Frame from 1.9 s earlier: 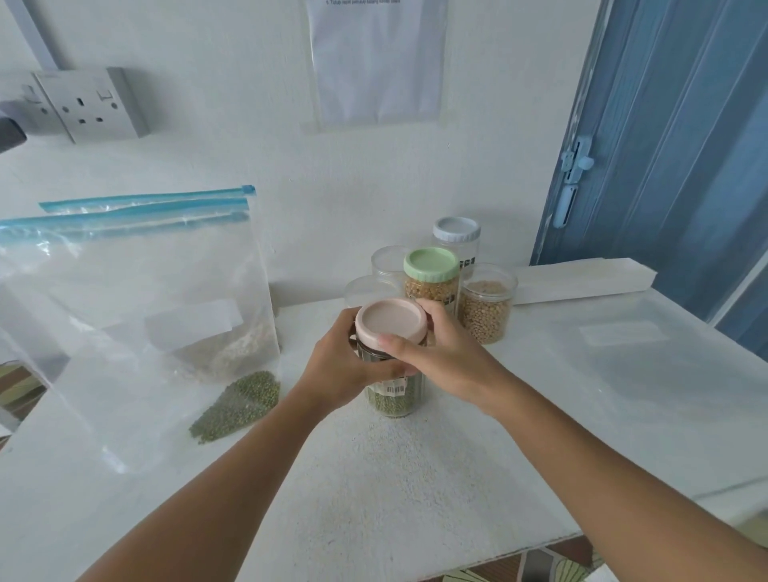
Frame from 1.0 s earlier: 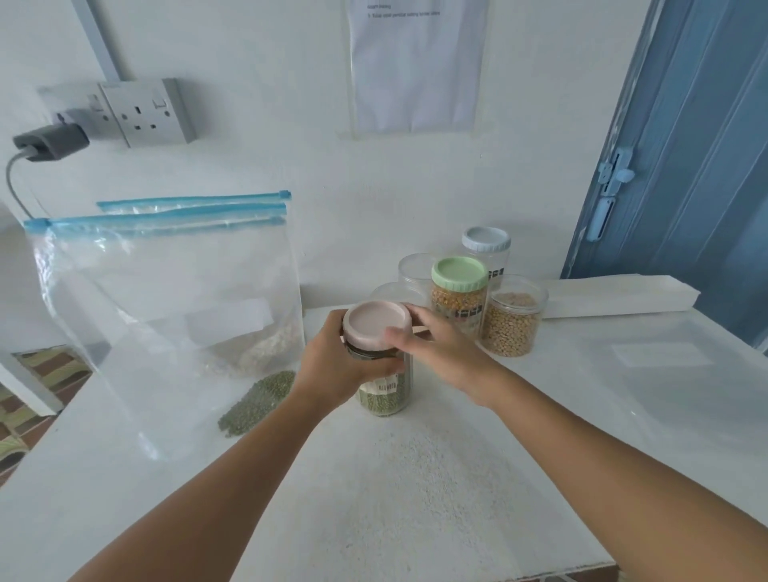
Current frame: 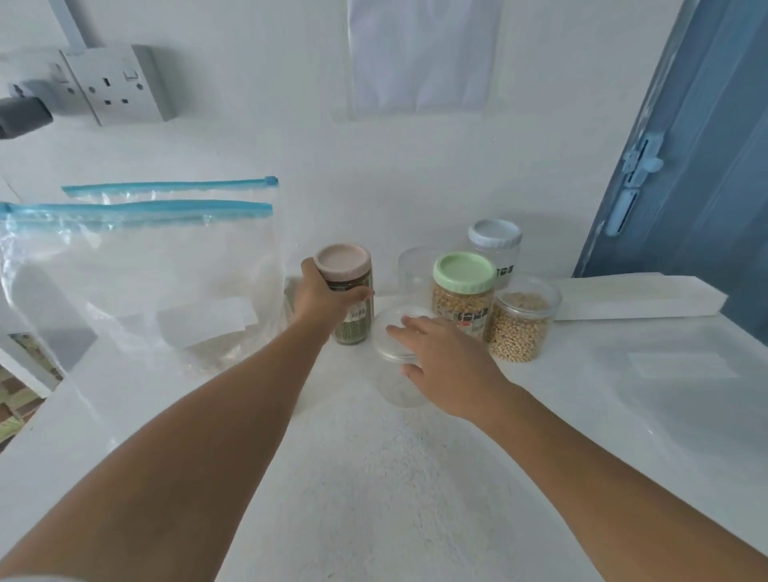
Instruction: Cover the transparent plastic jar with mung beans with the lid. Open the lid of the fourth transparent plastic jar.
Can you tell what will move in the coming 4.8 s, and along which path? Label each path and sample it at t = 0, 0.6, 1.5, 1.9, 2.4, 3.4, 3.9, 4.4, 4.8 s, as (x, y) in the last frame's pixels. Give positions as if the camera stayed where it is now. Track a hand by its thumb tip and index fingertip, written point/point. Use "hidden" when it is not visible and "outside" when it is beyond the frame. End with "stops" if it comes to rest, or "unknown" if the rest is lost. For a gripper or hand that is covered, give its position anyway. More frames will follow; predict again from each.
mung bean jar with pink lid: (348, 295) (357, 278) (351, 282) stops
clear plastic jar: (402, 358) (405, 354) (372, 392) (374, 397) stops
clear round lid: (402, 332) (406, 330) (366, 362) (370, 366) (369, 365) (368, 367) (363, 346) (464, 369) (449, 412)
left hand: (372, 288)/(327, 268) (375, 289)/(340, 264) (392, 419)/(363, 349) (386, 424)/(366, 353) (384, 426)/(366, 353) (386, 426)/(365, 352) (388, 428)/(367, 351) (386, 428)/(364, 353) (376, 435)/(360, 358)
right hand: (402, 356)/(387, 317) (402, 358)/(388, 318) (349, 397)/(374, 328) (351, 392)/(369, 323) (340, 384)/(390, 333) (366, 402)/(357, 321) (358, 398)/(344, 313) (444, 392)/(483, 343) (440, 442)/(471, 389)

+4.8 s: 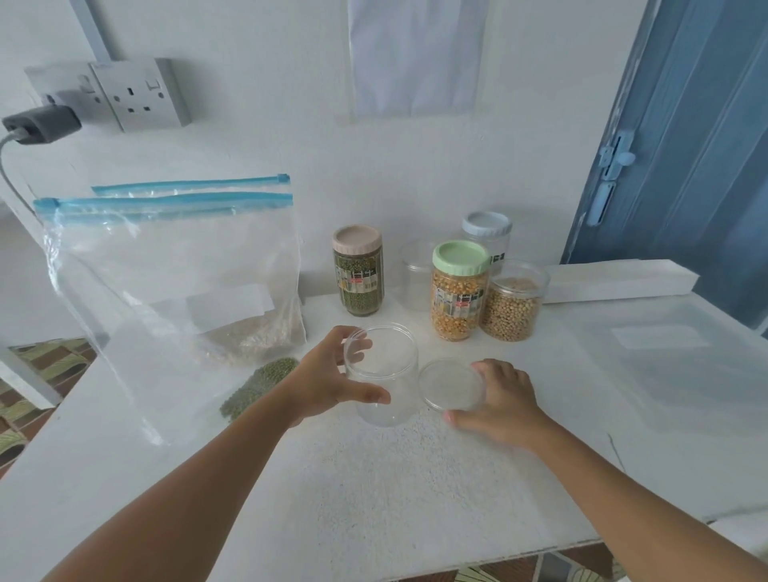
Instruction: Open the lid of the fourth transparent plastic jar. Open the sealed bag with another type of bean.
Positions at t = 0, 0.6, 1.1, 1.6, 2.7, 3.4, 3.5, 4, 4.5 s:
zip bag for mung beans: (182, 312) (182, 312) (182, 312) (213, 296) (235, 284) (247, 290) (264, 290) (242, 277) (233, 270)
left hand: (388, 402)/(368, 338) (305, 370)/(285, 329) (145, 320)/(139, 299) (119, 291)/(128, 271) (232, 391)/(228, 370) (234, 394)/(242, 371) (234, 383)/(241, 363) (146, 322)/(144, 303) (121, 292)/(124, 272)
right hand: (444, 411)/(470, 364) (410, 317)/(421, 284) (261, 293)/(250, 262) (316, 255)/(292, 250) (249, 205)/(233, 209) (286, 209)/(268, 205) (282, 206)/(264, 204) (325, 218)/(316, 205) (351, 250)/(338, 229)

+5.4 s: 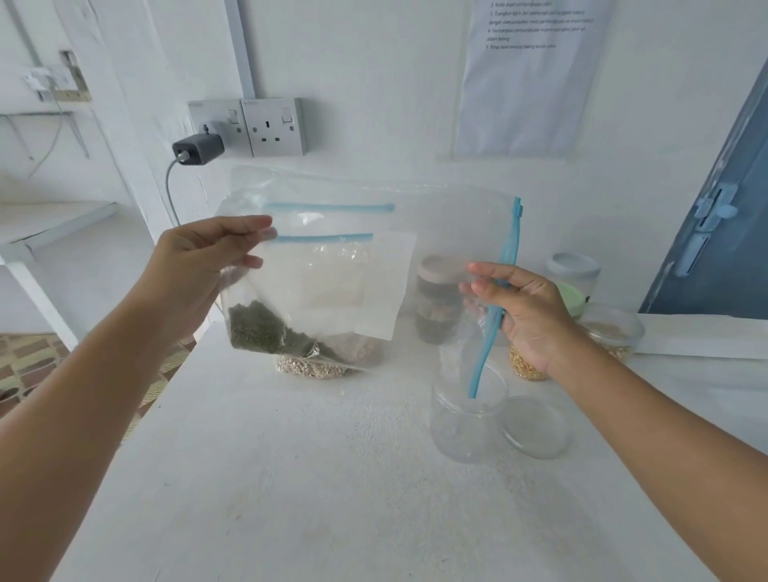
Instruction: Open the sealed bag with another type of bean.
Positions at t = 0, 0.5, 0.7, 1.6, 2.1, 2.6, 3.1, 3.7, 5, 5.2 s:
zip bag for mung beans: (370, 278) (380, 265) (385, 260) (403, 253) (405, 254) (399, 235) (395, 235) (401, 237) stops
left hand: (254, 243)/(264, 225) (262, 214)/(275, 198) (267, 205)/(280, 188) (289, 179)/(306, 162) (300, 173)/(317, 154) (288, 151)/(307, 131) (291, 147)/(307, 129) (297, 151)/(313, 134) (305, 153)/(323, 135) (309, 151)/(324, 134)
right hand: (473, 290)/(471, 270) (483, 284)/(484, 267) (488, 284)/(488, 266) (495, 290)/(495, 275) (491, 298)/(491, 284) (489, 283)/(488, 270) (487, 283)/(486, 270) (491, 289)/(489, 272) stops

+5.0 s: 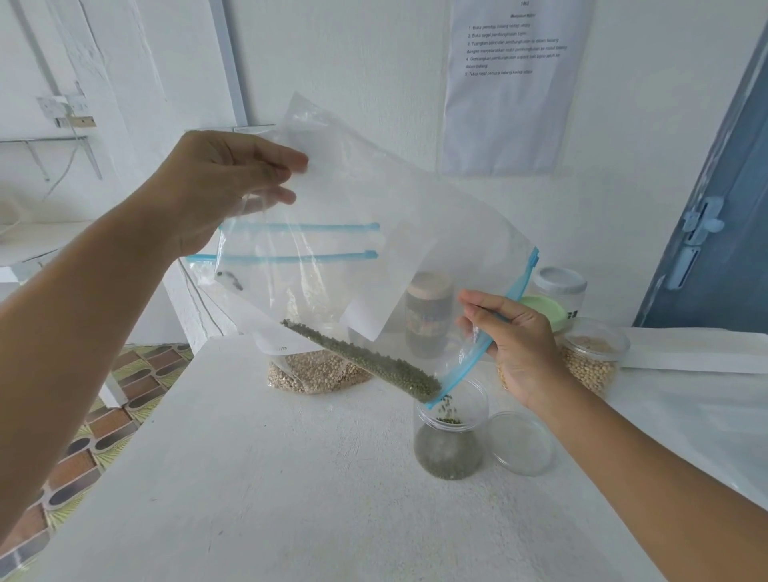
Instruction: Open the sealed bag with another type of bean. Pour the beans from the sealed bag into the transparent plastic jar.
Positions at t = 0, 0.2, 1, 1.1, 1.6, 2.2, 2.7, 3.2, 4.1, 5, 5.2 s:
zip bag for mung beans: (378, 258) (379, 258) (393, 275) (393, 275) (391, 283) (390, 282) (391, 281) (391, 291) (414, 276) (426, 277) (426, 277)
left hand: (281, 181)/(297, 165) (285, 179)/(299, 163) (298, 222)/(325, 180) (303, 221)/(326, 187) (289, 254)/(296, 235) (273, 275)/(287, 262) (281, 272)/(300, 260) (348, 378)/(353, 353) (356, 317)/(368, 303) (362, 320)/(377, 296) (366, 321)/(375, 296)
right hand: (467, 311)/(466, 295) (467, 311)/(465, 296) (483, 321)/(477, 306) (478, 320)/(472, 304) (464, 328)/(463, 312) (467, 329)/(467, 312) (469, 330)/(469, 314) (467, 333)/(465, 316) (487, 334)/(488, 318) stops

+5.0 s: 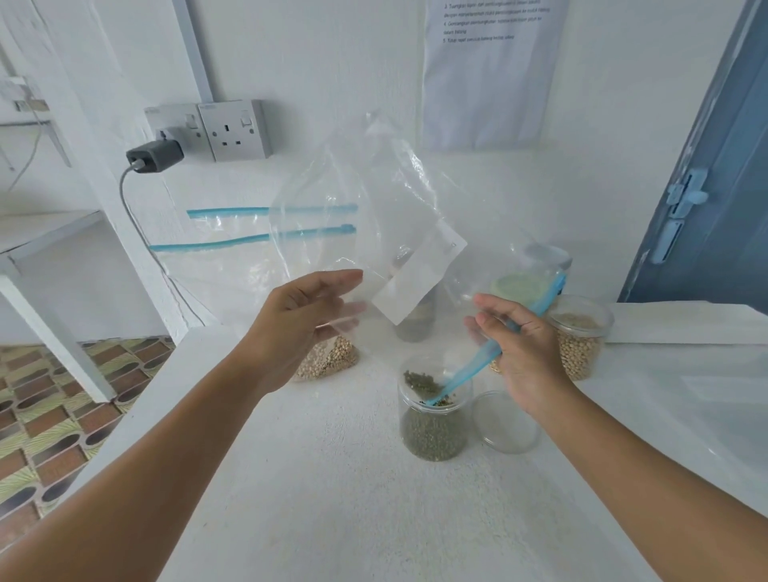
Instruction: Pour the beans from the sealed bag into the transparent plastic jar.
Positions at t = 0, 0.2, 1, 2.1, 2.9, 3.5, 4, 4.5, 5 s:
zip bag for mung beans: (406, 258) (405, 258) (410, 248) (432, 262) (435, 276) (436, 275) (436, 275) (424, 279) (451, 284)
left hand: (340, 305)/(355, 279) (344, 306)/(353, 279) (388, 348)/(401, 326) (406, 340)/(424, 330) (414, 348)/(431, 342) (420, 360)/(433, 354) (421, 360)/(429, 352) (409, 342)/(421, 312) (452, 223)/(465, 222)
right hand: (477, 315)/(476, 301) (475, 314)/(476, 299) (473, 313)/(475, 297) (477, 324)/(475, 319) (463, 333)/(466, 310) (465, 329)/(467, 312) (460, 330)/(469, 310) (488, 297)/(485, 278) (539, 275)/(528, 246)

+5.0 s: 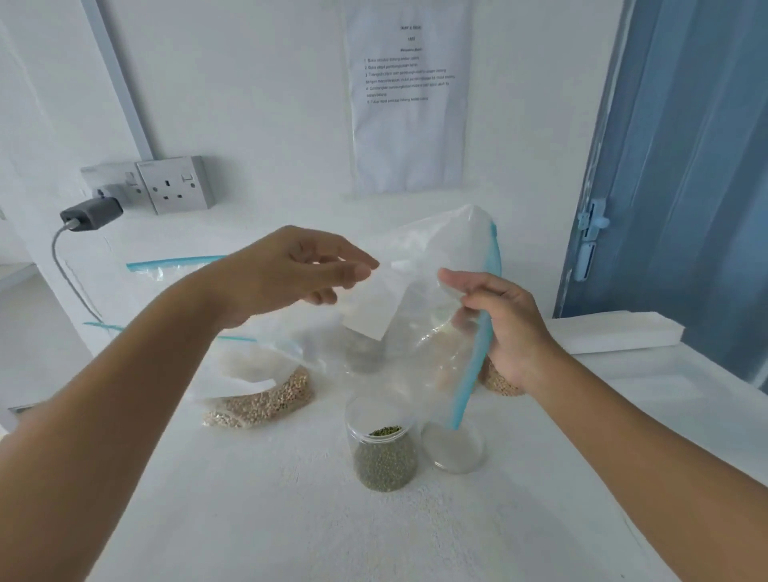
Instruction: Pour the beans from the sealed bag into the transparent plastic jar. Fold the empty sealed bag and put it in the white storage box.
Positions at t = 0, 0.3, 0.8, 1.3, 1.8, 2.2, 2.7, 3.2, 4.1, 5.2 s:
zip bag for mung beans: (384, 318) (418, 349) (413, 368) (432, 341) (424, 388) (456, 384) (595, 374) (689, 387) (670, 437) (663, 430)
left hand: (365, 270)/(380, 265) (454, 246)/(455, 267) (435, 301)/(455, 295) (410, 247)/(415, 226) (360, 299)/(366, 269) (392, 298)/(400, 277) (536, 293)/(538, 275) (600, 310)/(602, 299) (588, 386)/(587, 372) (586, 327)/(599, 320)
right hand: (460, 304)/(445, 280) (511, 300)/(499, 294) (491, 301)/(477, 299) (514, 309)/(499, 289) (494, 315)/(491, 293) (527, 300)/(512, 292) (636, 292)/(615, 290) (714, 304)/(692, 297) (698, 375)/(682, 368) (674, 359)/(663, 351)

